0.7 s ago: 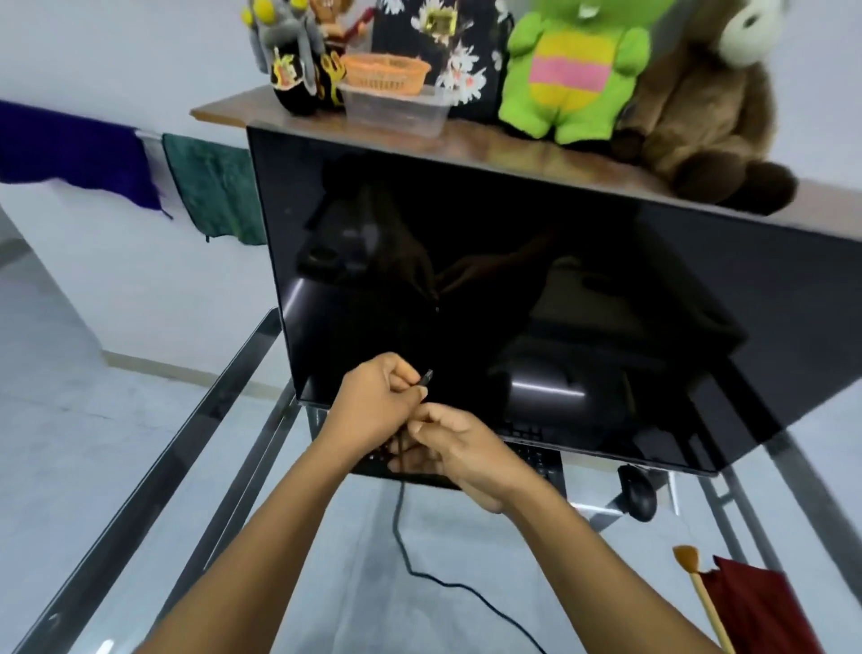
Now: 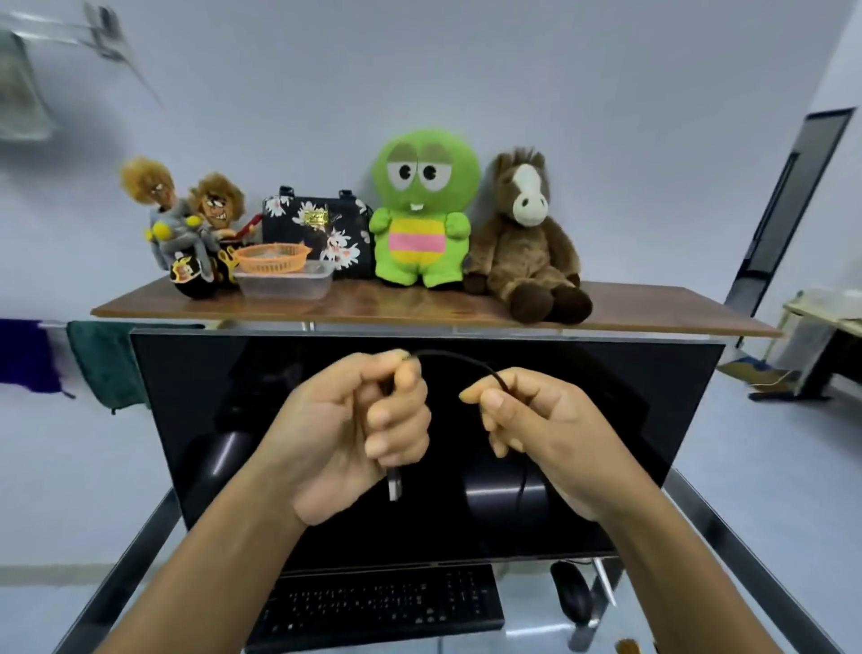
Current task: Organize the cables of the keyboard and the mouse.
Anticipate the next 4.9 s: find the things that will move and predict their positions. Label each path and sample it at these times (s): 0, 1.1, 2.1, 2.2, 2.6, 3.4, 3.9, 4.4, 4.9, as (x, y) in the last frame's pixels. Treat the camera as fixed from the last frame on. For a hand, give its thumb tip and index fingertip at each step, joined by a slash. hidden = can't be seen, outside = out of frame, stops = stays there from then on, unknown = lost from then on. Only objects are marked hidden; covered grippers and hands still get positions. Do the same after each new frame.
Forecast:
black USB cable: (465, 359) (359, 410) (392, 482) (414, 451) (409, 443) (450, 471) (530, 572) (542, 605) (531, 587)
left hand: (406, 354)/(414, 386) (328, 302)/(350, 338) (403, 401)/(405, 467) (408, 402)/(417, 495) (394, 386)/(407, 451) (431, 436)/(453, 435) (516, 558)/(517, 570) (519, 600)/(520, 601) outside/(514, 638)
right hand: (481, 393)/(463, 398) (377, 457)/(365, 473) (399, 453)/(398, 459) (417, 418)/(419, 418) (424, 414)/(402, 435) (459, 447)/(440, 454) (545, 536)/(541, 563) (560, 610)/(560, 617) (550, 611)/(546, 607)

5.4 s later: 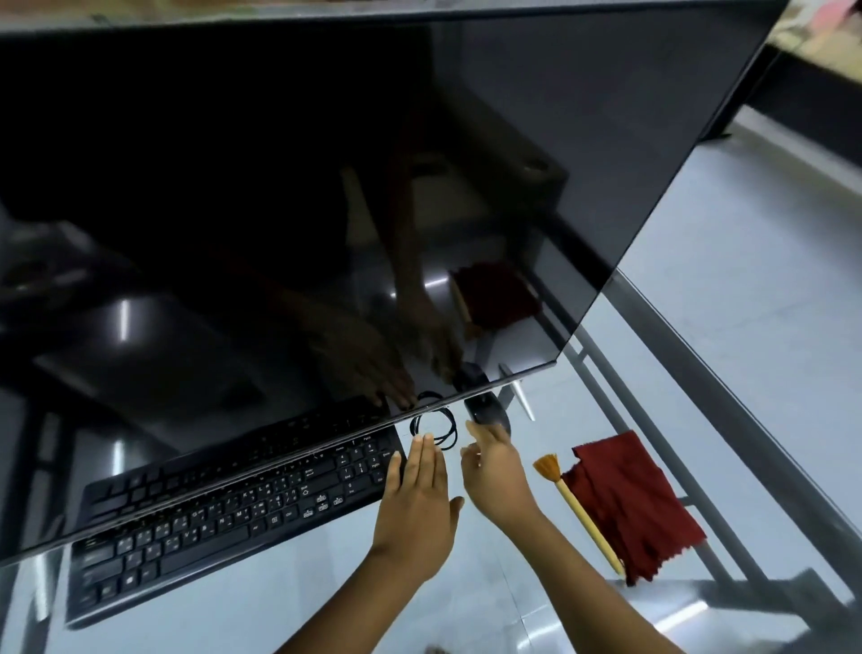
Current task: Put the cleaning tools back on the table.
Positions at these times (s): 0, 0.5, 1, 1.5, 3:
small wooden-handled brush: (582, 515) (582, 515) (592, 514) outside hidden
dark red cloth: (633, 504) (635, 509) (674, 501) outside outside
left hand: (455, 505)/(427, 472) (552, 485)/(529, 474) (597, 483)/(587, 500) outside unknown
right hand: (470, 445)/(468, 421) (650, 462)/(671, 455) (645, 444)/(650, 441) outside outside

